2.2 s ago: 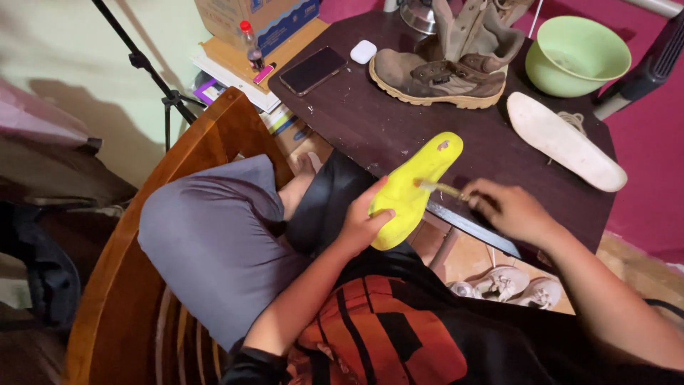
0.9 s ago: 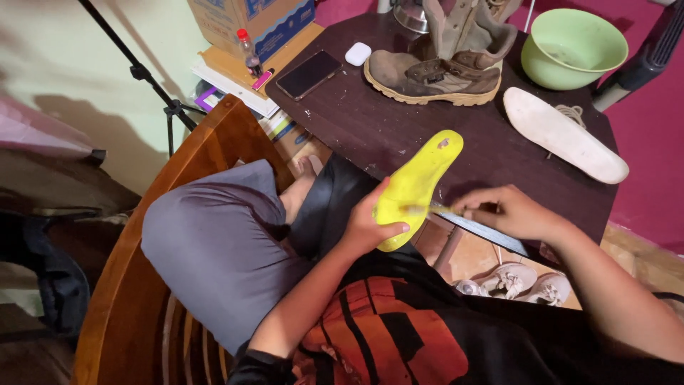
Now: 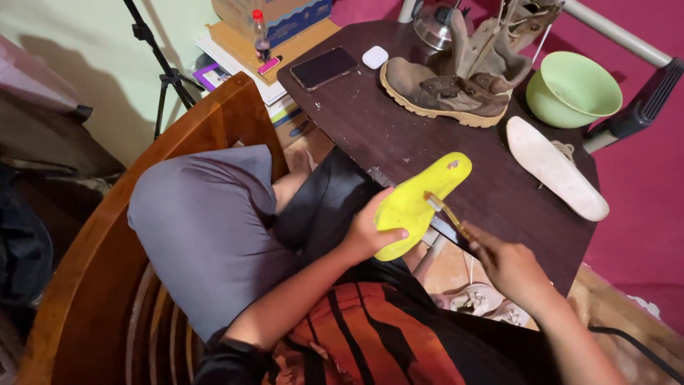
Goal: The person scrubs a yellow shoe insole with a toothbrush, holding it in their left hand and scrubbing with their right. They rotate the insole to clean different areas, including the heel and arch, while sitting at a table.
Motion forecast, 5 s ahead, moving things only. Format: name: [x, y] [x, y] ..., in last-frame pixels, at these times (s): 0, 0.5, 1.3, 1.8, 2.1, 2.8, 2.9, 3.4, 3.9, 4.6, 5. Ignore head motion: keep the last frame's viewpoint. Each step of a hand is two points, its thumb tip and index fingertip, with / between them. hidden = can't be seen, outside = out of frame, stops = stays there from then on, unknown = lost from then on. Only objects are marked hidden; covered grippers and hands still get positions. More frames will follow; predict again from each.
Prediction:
toothbrush: [451, 216] [456, 211] [484, 184] [471, 204] [466, 206] [468, 204] [467, 208] [456, 215] [453, 215] [467, 208] [453, 215]
right hand: [473, 249]/[465, 224] [479, 239]/[468, 216] [492, 215]/[492, 194] [489, 226]/[481, 213] [489, 228]/[478, 215] [491, 223]/[480, 211] [486, 224]/[477, 214] [480, 233]/[469, 219] [479, 234]/[466, 218] [490, 226]/[478, 213] [479, 232]/[465, 219]

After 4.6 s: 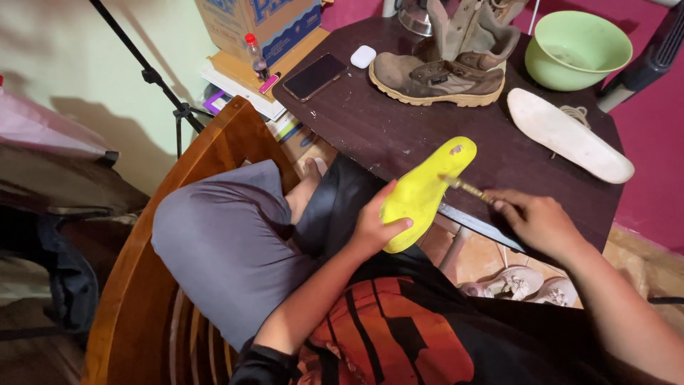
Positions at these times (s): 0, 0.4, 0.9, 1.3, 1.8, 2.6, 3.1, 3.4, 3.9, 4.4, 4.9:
yellow shoe insole: [425, 192] [426, 193] [426, 191] [427, 193] [424, 192] [415, 202] [429, 190] [433, 187] [433, 189] stops
toothbrush: [472, 190] [459, 200] [454, 206] [474, 189] [473, 189] [460, 197] [467, 186] [445, 206] [472, 184] stops
left hand: [410, 221]/[395, 182] [410, 221]/[395, 183] [410, 220]/[395, 182] [410, 227]/[400, 181] [381, 191]/[364, 161] [400, 206]/[394, 213] [415, 225]/[411, 206] [411, 219]/[418, 218] [402, 214]/[413, 209] [390, 208]/[386, 216] [388, 207]/[389, 212]
right hand: [499, 206]/[486, 194] [488, 214]/[473, 202] [482, 220]/[468, 205] [498, 205]/[488, 197] [498, 206]/[486, 196] [486, 211]/[473, 200] [490, 204]/[480, 194] [470, 223]/[454, 210] [496, 204]/[485, 186] [501, 209]/[486, 197] [499, 206]/[486, 194]

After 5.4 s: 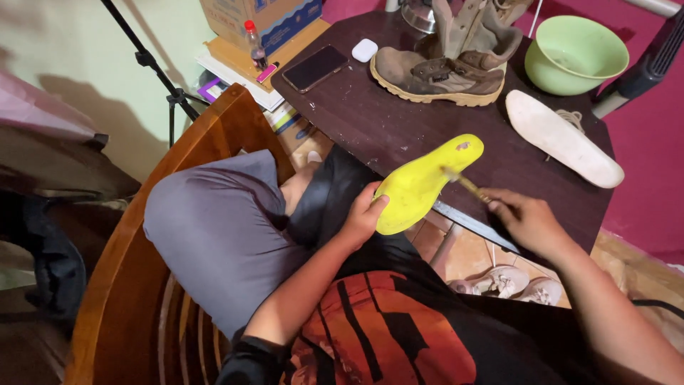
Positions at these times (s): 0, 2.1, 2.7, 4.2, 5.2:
yellow shoe insole: [424, 184] [428, 169] stops
toothbrush: [471, 187] [466, 184] [452, 195] [454, 198] [442, 208]
left hand: [386, 197]/[387, 186] [319, 284]/[317, 259] [398, 212]/[399, 212] [395, 203]/[390, 205] [397, 209]/[394, 209]
right hand: [493, 206]/[480, 191] [488, 201]/[476, 188] [484, 211]/[470, 196] [484, 212]/[474, 198] [475, 220]/[459, 207]

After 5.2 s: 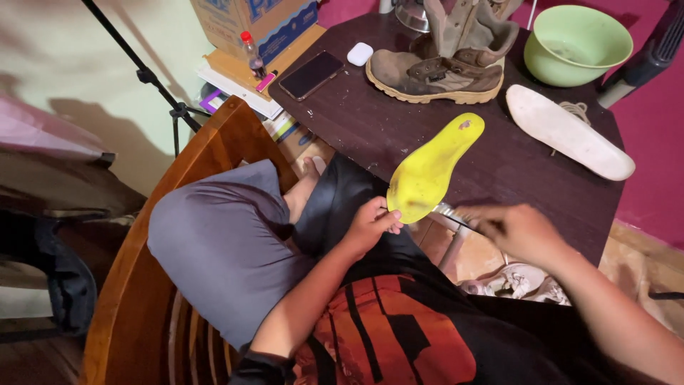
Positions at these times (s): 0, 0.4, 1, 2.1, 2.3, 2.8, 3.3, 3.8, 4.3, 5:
toothbrush: [445, 211] [446, 209] [447, 211] [449, 211] [461, 184] [454, 198] [455, 200] [459, 195] [448, 209] [448, 191]
right hand: [478, 222]/[462, 209] [473, 226]/[455, 213] [482, 232]/[459, 219] [487, 237]/[461, 225] [490, 215]/[470, 199] [480, 219]/[464, 205] [487, 216]/[473, 205] [489, 210]/[477, 198] [487, 219]/[467, 205] [475, 209]/[457, 198]

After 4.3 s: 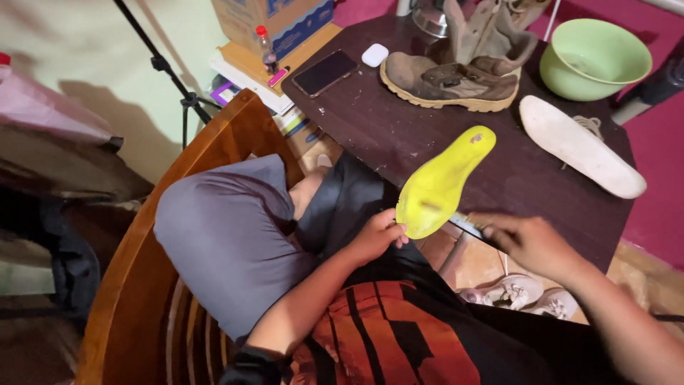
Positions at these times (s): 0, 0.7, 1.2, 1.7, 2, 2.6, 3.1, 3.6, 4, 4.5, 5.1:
yellow shoe insole: [442, 182] [449, 178] [444, 175] [451, 170] [472, 172] [475, 171] [474, 172] [458, 185] [456, 186] [453, 190] [450, 193]
toothbrush: [454, 215] [455, 198] [470, 185] [460, 187] [475, 183] [459, 195] [452, 207] [453, 197] [446, 199] [450, 192] [449, 202]
left hand: [404, 227]/[410, 224] [407, 220]/[411, 218] [405, 221]/[410, 211] [403, 209]/[402, 189] [417, 203]/[417, 181] [427, 208]/[422, 184] [428, 209]/[422, 184] [427, 213]/[411, 201] [425, 220]/[409, 199] [423, 221]/[418, 210] [416, 234]/[419, 204]
right hand: [493, 228]/[473, 213] [482, 217]/[464, 205] [489, 207]/[473, 191] [485, 206]/[474, 191] [498, 206]/[486, 186] [484, 207]/[471, 193] [481, 210]/[463, 197] [484, 210]/[470, 197] [474, 219]/[458, 206] [474, 213]/[458, 198] [478, 216]/[462, 202]

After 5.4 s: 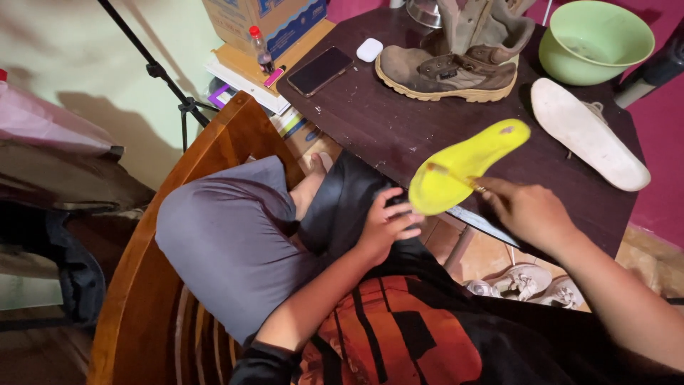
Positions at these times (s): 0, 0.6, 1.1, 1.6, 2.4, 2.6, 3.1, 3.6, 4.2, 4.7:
yellow shoe insole: [465, 167] [477, 160] stops
left hand: [417, 216]/[404, 193] [419, 217]/[430, 196] [414, 229]/[427, 196] [413, 229]/[426, 197] [408, 226]/[426, 201] [408, 222]/[429, 202] [408, 221]/[431, 205] [409, 228]/[432, 204] stops

